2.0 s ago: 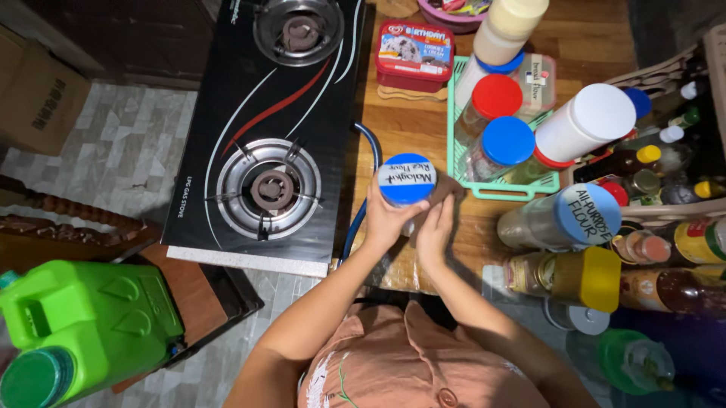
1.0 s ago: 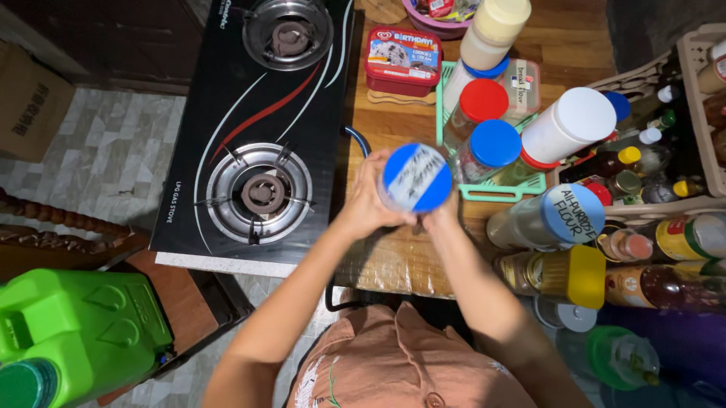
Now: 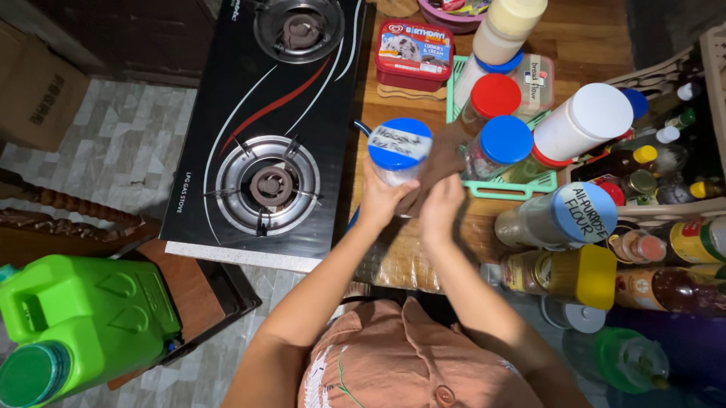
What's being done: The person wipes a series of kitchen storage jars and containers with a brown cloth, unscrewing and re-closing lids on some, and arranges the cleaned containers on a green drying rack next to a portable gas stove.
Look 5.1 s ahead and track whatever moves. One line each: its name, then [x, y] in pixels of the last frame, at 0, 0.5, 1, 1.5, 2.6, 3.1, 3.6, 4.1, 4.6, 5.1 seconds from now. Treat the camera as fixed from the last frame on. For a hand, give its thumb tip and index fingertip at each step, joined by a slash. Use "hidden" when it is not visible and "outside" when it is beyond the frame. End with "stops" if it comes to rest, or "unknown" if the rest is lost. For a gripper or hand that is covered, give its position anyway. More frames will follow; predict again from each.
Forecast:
clear plastic rice flour jar: [398, 172] [405, 183] [417, 181] hidden [427, 210] [422, 211] [417, 215] [418, 212] [419, 203] [416, 204]
blue lid labeled Malagkit Rice Flour: [399, 144] [379, 152] [402, 146] [408, 173] [432, 196] [427, 197] [422, 199] [424, 197] [373, 163] [363, 197]
brown cloth: [438, 164] [446, 186] [456, 176] [433, 169] [438, 258] stops
left hand: [419, 184]/[385, 157] [413, 181]/[367, 162] [431, 181]/[385, 156] [419, 212]/[394, 170] [452, 216]/[433, 169] [429, 215]/[414, 178] [420, 237]/[395, 194] [443, 218]/[425, 166] [348, 156]/[379, 148] [330, 191]/[375, 184]
right hand: [441, 173]/[432, 166] [456, 168]/[431, 161] [455, 174]/[439, 171] [412, 195]/[415, 185] [411, 222]/[441, 193] [414, 221]/[443, 189] [413, 225]/[447, 188] [412, 223]/[445, 188] [406, 227]/[444, 189] [403, 229]/[438, 189]

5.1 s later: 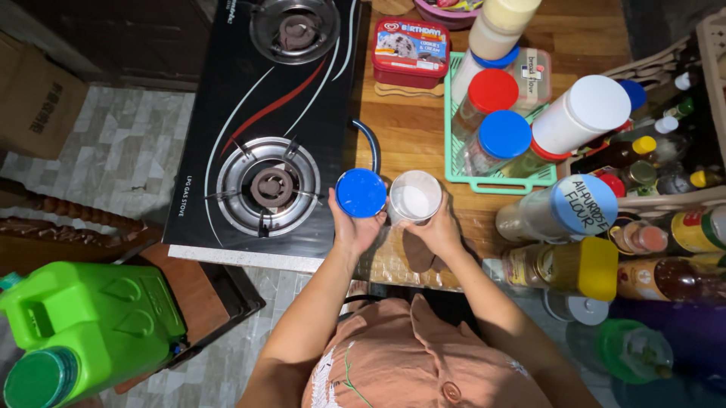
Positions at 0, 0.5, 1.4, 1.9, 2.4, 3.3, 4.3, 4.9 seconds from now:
blue lid labeled Malagkit Rice Flour: [361, 193] [414, 188] [425, 191] [416, 192] [417, 189] [417, 189] [422, 193] [425, 192]
left hand: [329, 187]/[373, 179] [424, 199]/[411, 168] [436, 222]/[433, 171] [415, 227]/[399, 174] [412, 220]/[399, 172] [412, 221]/[402, 171] stops
right hand: [402, 224]/[436, 184] [403, 225]/[437, 187] [418, 229]/[440, 187] [415, 220]/[438, 173] [397, 221]/[443, 175] [410, 224]/[434, 169] [417, 221]/[437, 168] [422, 222]/[444, 169]

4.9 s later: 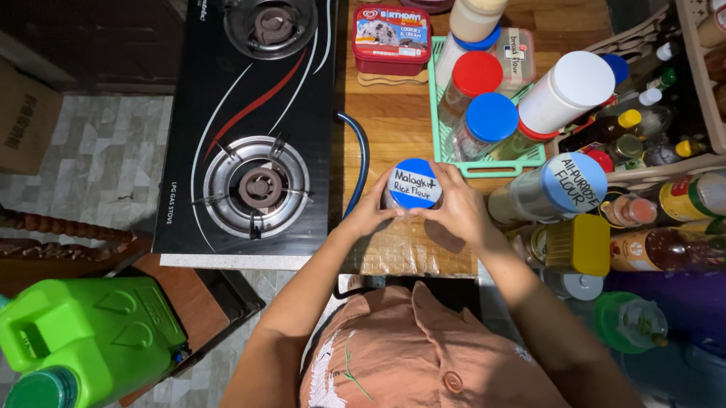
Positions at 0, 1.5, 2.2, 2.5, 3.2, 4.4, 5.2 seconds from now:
clear plastic rice flour jar: [407, 199] [409, 200] [409, 201] [409, 200] [411, 204] [417, 199] [441, 175]
blue lid labeled Malagkit Rice Flour: [415, 184] [420, 184] [417, 186] [418, 184] [421, 190] [421, 186] [455, 159]
left hand: [404, 215]/[396, 165] [411, 219]/[396, 161] [413, 218]/[399, 166] [415, 219]/[400, 166] [414, 220]/[403, 169] [410, 183]/[399, 161] [450, 199]/[423, 136]
right hand: [414, 214]/[433, 159] [414, 213]/[438, 159] [417, 214]/[435, 160] [418, 214]/[434, 162] [422, 219]/[434, 165] [440, 198]/[441, 186] [463, 190]/[468, 161]

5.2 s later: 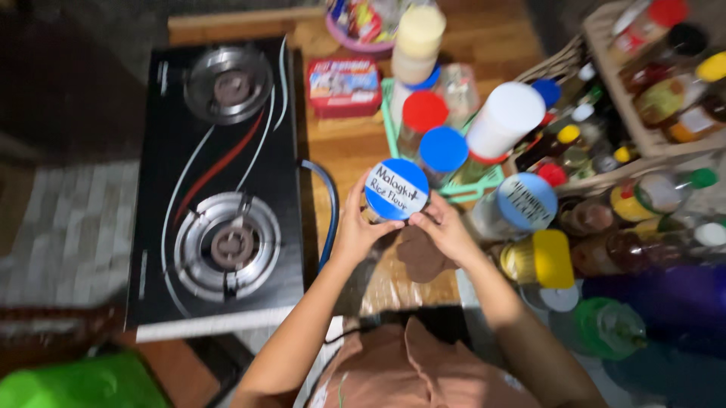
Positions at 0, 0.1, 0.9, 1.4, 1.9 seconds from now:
clear plastic rice flour jar: [390, 205] [403, 178] [484, 47] [471, 51] [468, 59]
blue lid labeled Malagkit Rice Flour: [397, 189] [413, 156] [498, 13] [483, 18] [487, 19]
brown cloth: [425, 250] [425, 250] [512, 125] [501, 134] [434, 202]
left hand: [403, 225]/[368, 171] [417, 199]/[377, 139] [503, 57]/[462, 17] [490, 63]/[442, 36] [419, 185]/[414, 176]
right hand: [415, 215]/[415, 187] [440, 188]/[442, 157] [503, 99]/[505, 95] [497, 110]/[498, 103] [429, 169]/[429, 162]

